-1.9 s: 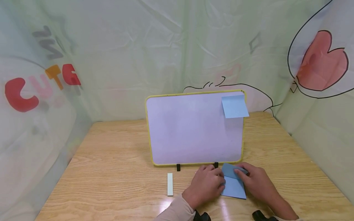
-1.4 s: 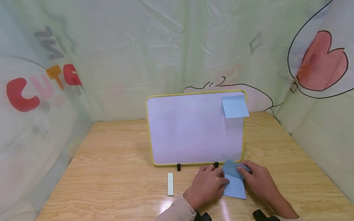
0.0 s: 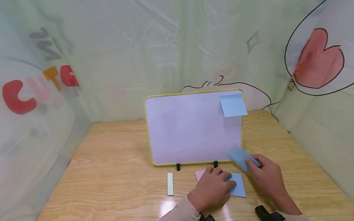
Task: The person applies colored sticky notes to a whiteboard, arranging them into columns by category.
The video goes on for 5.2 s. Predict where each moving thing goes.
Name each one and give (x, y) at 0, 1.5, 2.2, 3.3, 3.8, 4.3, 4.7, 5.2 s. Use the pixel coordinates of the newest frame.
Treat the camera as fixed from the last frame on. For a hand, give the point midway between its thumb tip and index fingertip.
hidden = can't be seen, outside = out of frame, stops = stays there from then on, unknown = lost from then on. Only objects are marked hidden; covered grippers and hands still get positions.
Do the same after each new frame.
blue sticky note: (242, 159) (236, 127) (234, 123) (231, 123) stops
left hand: (241, 186) (240, 186) (239, 187) (239, 187) (238, 185) (231, 162) (230, 146) (233, 138)
right hand: (254, 157) (252, 131) (249, 125) (244, 125) (243, 127) (242, 129) stops

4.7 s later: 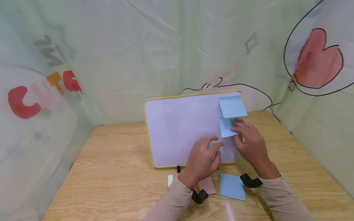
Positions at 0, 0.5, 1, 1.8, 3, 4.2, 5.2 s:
left hand: (229, 148) (233, 140) (232, 139) (232, 144) (230, 145) (229, 146) (229, 148)
right hand: (242, 131) (241, 131) (241, 131) (242, 131) (238, 126) (236, 126) (240, 127)

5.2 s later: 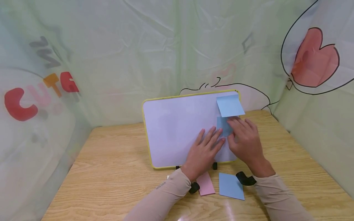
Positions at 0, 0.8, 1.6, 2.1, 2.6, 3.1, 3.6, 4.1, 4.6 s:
blue sticky note: (227, 126) (226, 126) (226, 126) (230, 119) (226, 126) stops
right hand: (238, 126) (239, 126) (239, 125) (227, 128) (241, 125) (245, 125) (245, 137) (237, 160) (233, 176)

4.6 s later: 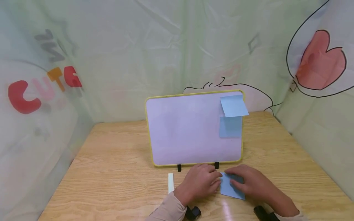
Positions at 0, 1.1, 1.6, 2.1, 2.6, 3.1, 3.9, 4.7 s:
left hand: (229, 178) (229, 184) (228, 187) (228, 186) (229, 187) (229, 185) (231, 186) (235, 186)
right hand: (235, 176) (235, 183) (235, 184) (235, 183) (239, 184) (240, 181) (244, 179) (242, 175)

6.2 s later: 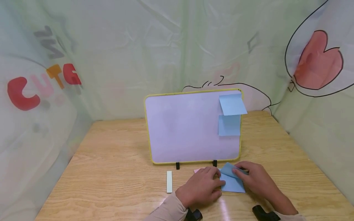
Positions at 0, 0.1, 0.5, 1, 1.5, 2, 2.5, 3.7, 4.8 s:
blue sticky note: (231, 171) (232, 170) (232, 169) (233, 168) (236, 166) (240, 162) (243, 160) (244, 149) (232, 144)
right hand: (239, 168) (240, 167) (242, 166) (244, 165) (248, 162) (252, 160) (257, 157) (259, 151) (247, 149)

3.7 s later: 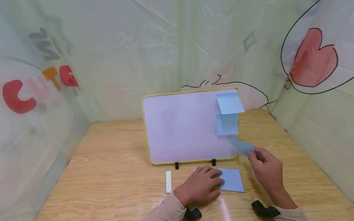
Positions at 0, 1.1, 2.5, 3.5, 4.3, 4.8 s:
blue sticky note: (242, 147) (231, 143) (229, 145) stops
left hand: (231, 185) (228, 166) (229, 140) (228, 142) (231, 152) (230, 159)
right hand: (257, 149) (245, 147) (238, 151) stops

